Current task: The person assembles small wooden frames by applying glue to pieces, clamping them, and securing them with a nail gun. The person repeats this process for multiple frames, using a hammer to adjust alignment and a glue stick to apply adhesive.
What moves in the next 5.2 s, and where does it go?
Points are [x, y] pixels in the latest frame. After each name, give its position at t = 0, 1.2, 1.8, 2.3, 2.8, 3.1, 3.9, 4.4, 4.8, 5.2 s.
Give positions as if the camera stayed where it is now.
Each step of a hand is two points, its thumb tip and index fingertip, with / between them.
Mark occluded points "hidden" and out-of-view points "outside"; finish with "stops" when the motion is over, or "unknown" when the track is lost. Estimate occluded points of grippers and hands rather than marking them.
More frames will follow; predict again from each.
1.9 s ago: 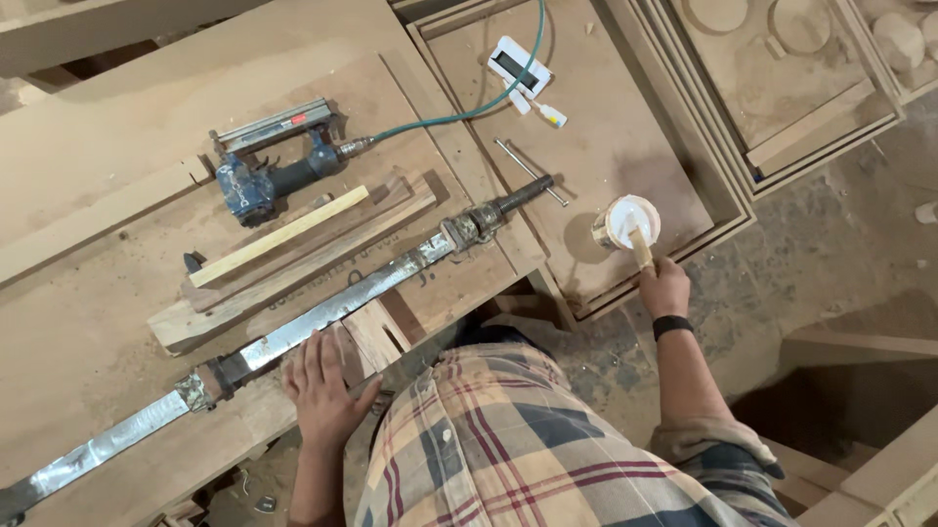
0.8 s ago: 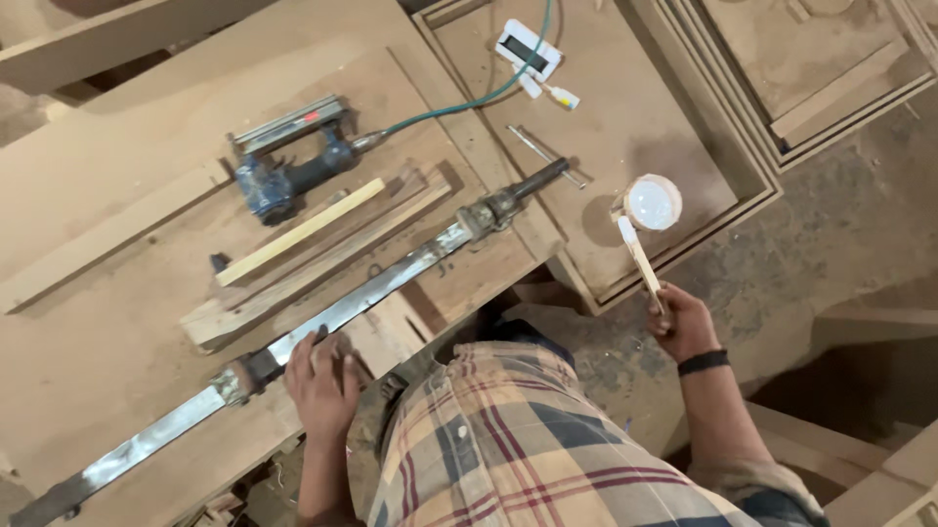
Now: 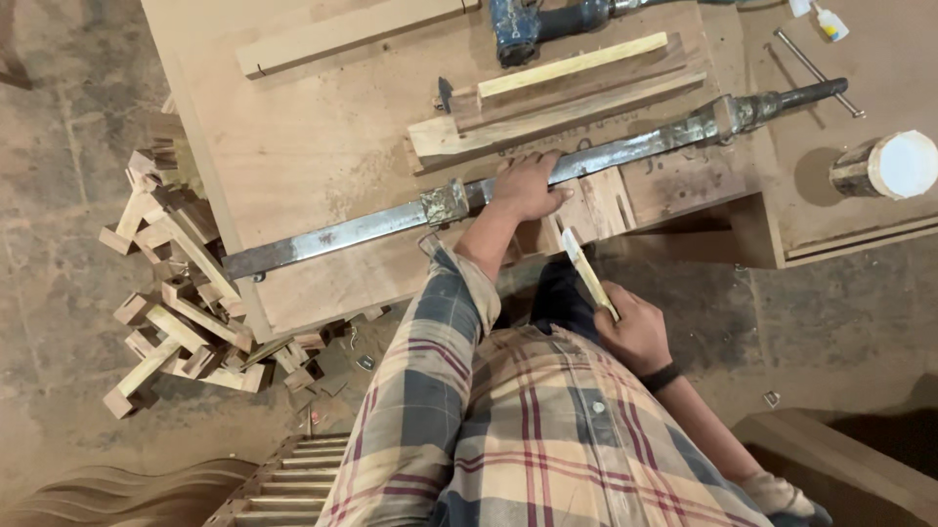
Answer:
wooden glue stick: [588, 274] [572, 248] [583, 270] [586, 286] [581, 284] [586, 272] [585, 270] [623, 274] [709, 285] [920, 200]
left hand: [572, 194]/[560, 150] [574, 195]/[558, 152] [567, 193]/[556, 153] [572, 192]/[559, 151] [570, 190]/[559, 152] [568, 192]/[558, 152] [572, 189]/[562, 151] [568, 188]/[558, 150] [589, 195]/[561, 156] [576, 195]/[540, 166]
right hand: [603, 310]/[603, 284] [588, 294]/[589, 263] [603, 317]/[600, 285] [591, 320]/[589, 288] [589, 319]/[590, 286] [596, 308]/[591, 276] [597, 311]/[592, 285] [630, 312]/[621, 287] [715, 308]/[705, 284] [910, 221]/[920, 202]

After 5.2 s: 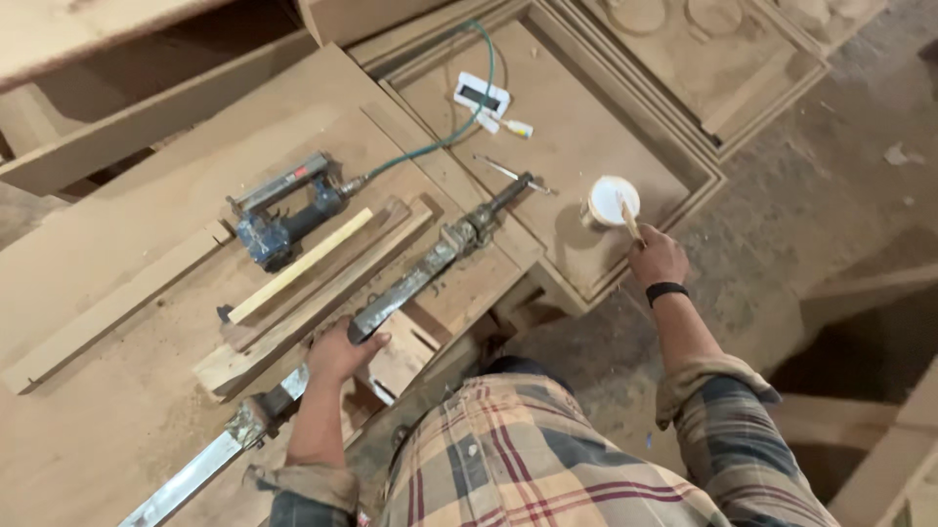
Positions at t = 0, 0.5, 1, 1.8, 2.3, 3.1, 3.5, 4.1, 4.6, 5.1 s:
wooden glue stick: [630, 222] [631, 212] [604, 263] [453, 356] [444, 349] [451, 353] [446, 345] [472, 351] [472, 356] [586, 280]
left hand: [391, 337]/[357, 324] [387, 341]/[348, 323] [390, 339]/[354, 321] [403, 332]/[368, 317] [403, 331]/[373, 311] [402, 332]/[371, 313] [403, 330]/[368, 313] [401, 333]/[371, 316] [401, 334]/[370, 318] [395, 343]/[355, 315]
right hand: [633, 239]/[633, 223] [631, 225]/[631, 214] [618, 277]/[602, 271] [475, 378]/[463, 356] [474, 378]/[466, 357] [484, 385]/[469, 353] [476, 369]/[462, 340] [491, 372]/[476, 346] [490, 377]/[475, 355] [586, 312]/[589, 279]

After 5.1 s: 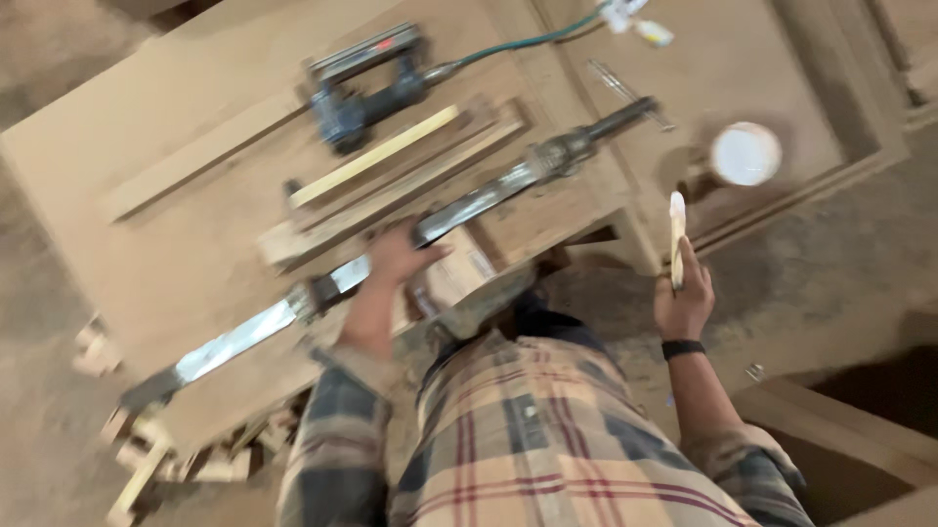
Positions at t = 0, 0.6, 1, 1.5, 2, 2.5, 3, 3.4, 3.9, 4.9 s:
wooden glue stick: [677, 239] [731, 172] stops
slotted wooden block: [434, 283] [434, 283] [434, 283] [434, 283] [434, 283] [434, 283] [434, 283] [434, 283] [434, 283] [407, 267]
yellowish wooden plank: hidden hidden hidden outside outside outside [539, 239] [494, 241] [483, 262] [454, 278]
left hand: [451, 253]/[417, 213] [443, 257]/[415, 217] [449, 319]/[419, 305] outside outside outside/[480, 515] [452, 323]/[423, 316] [437, 296]/[423, 293] [442, 300]/[428, 298] [435, 304]/[403, 266]
right hand: [664, 273]/[681, 238] [645, 238]/[648, 226] [529, 280]/[526, 276] [445, 425]/[461, 408] [488, 462]/[484, 449] [472, 464]/[435, 469] [489, 274]/[483, 243] [457, 274]/[452, 248] [453, 286]/[448, 258] [433, 305]/[426, 274]

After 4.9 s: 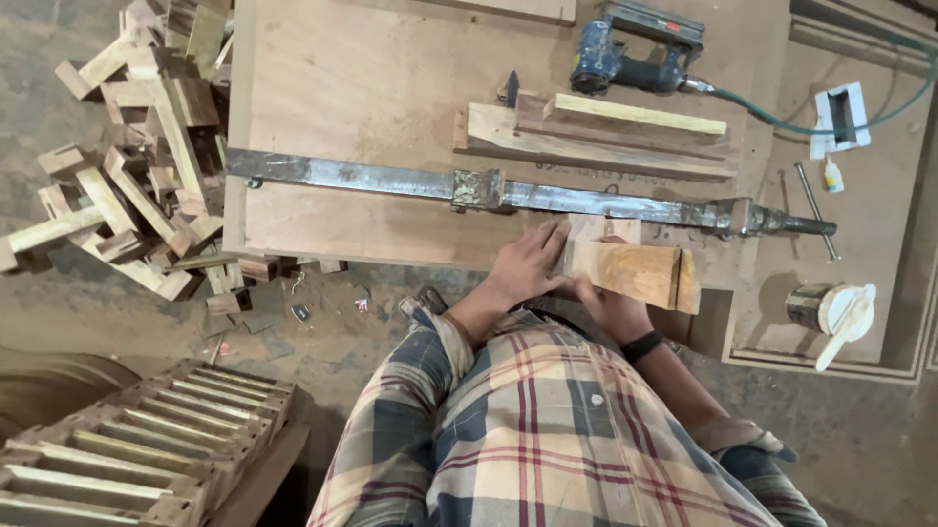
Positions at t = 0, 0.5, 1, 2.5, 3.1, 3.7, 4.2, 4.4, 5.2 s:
slotted wooden block: [583, 234] [575, 233] [569, 238] hidden hidden hidden hidden [602, 256] [569, 251]
slotted wooden block with dark grain line: [623, 231] [620, 237] [612, 262] [757, 264] [737, 263] [734, 268] [744, 259] [764, 257] [839, 262]
yellowish wooden plank: [633, 272] [597, 270] [574, 273] [656, 276] [652, 282] [668, 294] [673, 289] [683, 280] [700, 278]
left hand: [567, 279]/[565, 229] [555, 280]/[566, 230] [556, 280]/[559, 237] [651, 296]/[649, 231] [644, 296]/[652, 230] [665, 299]/[664, 234] [675, 301]/[674, 234] [672, 302]/[663, 228] [572, 273]/[544, 262]
right hand: [580, 281]/[595, 251] [613, 282]/[631, 223] [620, 298]/[639, 236] [740, 321]/[777, 191] [728, 312]/[750, 189] [734, 316]/[750, 199] [698, 309]/[773, 200] [725, 300]/[801, 201] [798, 287]/[864, 231]

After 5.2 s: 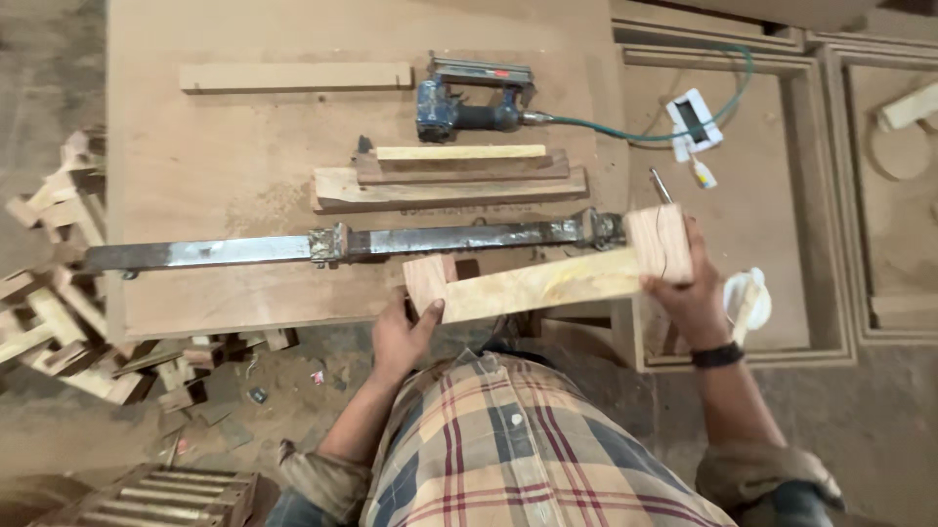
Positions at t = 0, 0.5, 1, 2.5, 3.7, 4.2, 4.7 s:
slotted wooden block: [428, 283] [353, 275] [367, 272] [363, 236] [352, 227] [360, 234] [360, 234]
slotted wooden block with dark grain line: [658, 246] [587, 254] [573, 245] [559, 216] stops
yellowish wooden plank: [542, 285] [482, 283] [482, 273] [464, 236] stops
brown board with yellow strip: [462, 161] [462, 161] [462, 161] [462, 161] [472, 143] [478, 305] [474, 282]
left hand: [438, 303]/[418, 298] [374, 296]/[336, 285] [399, 308]/[336, 271] [375, 273]/[370, 204] [341, 241]/[292, 197] [390, 300]/[385, 305] [386, 283]/[385, 271]
right hand: [642, 278]/[681, 214] [568, 283]/[590, 239] [570, 268]/[588, 231] [554, 260]/[542, 216] [537, 163]/[547, 150] [553, 322]/[564, 301] [545, 300]/[546, 279]

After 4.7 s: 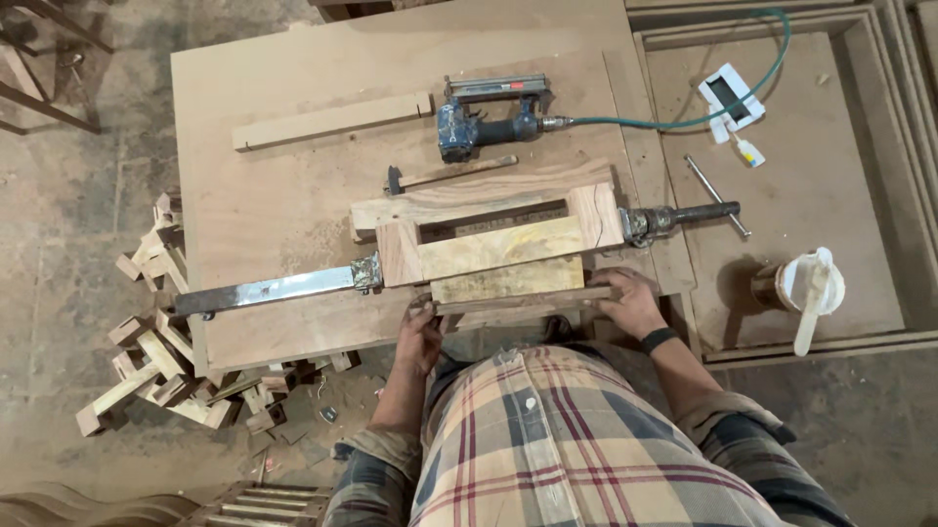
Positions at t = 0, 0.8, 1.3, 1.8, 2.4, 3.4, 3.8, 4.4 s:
brown board with yellow strip: [513, 288] [509, 271] [520, 269] [531, 266] stops
metal bar clamp's screw handle: [717, 196] [717, 196] [717, 196] [717, 196] [759, 198] [727, 201] [729, 198] [736, 214]
left hand: [429, 297]/[428, 285] [427, 273]/[414, 268] [474, 316]/[429, 281] [506, 287]/[495, 223] [504, 294]/[488, 227] [501, 287]/[490, 226] [511, 286]/[508, 225] [521, 293]/[518, 238]
right hand: [589, 299]/[589, 277] [578, 266]/[611, 253] [581, 267]/[610, 252] [587, 276]/[615, 259] [758, 197]/[764, 194] [692, 163]/[689, 170] [717, 209]/[711, 190] [778, 268]/[765, 269]

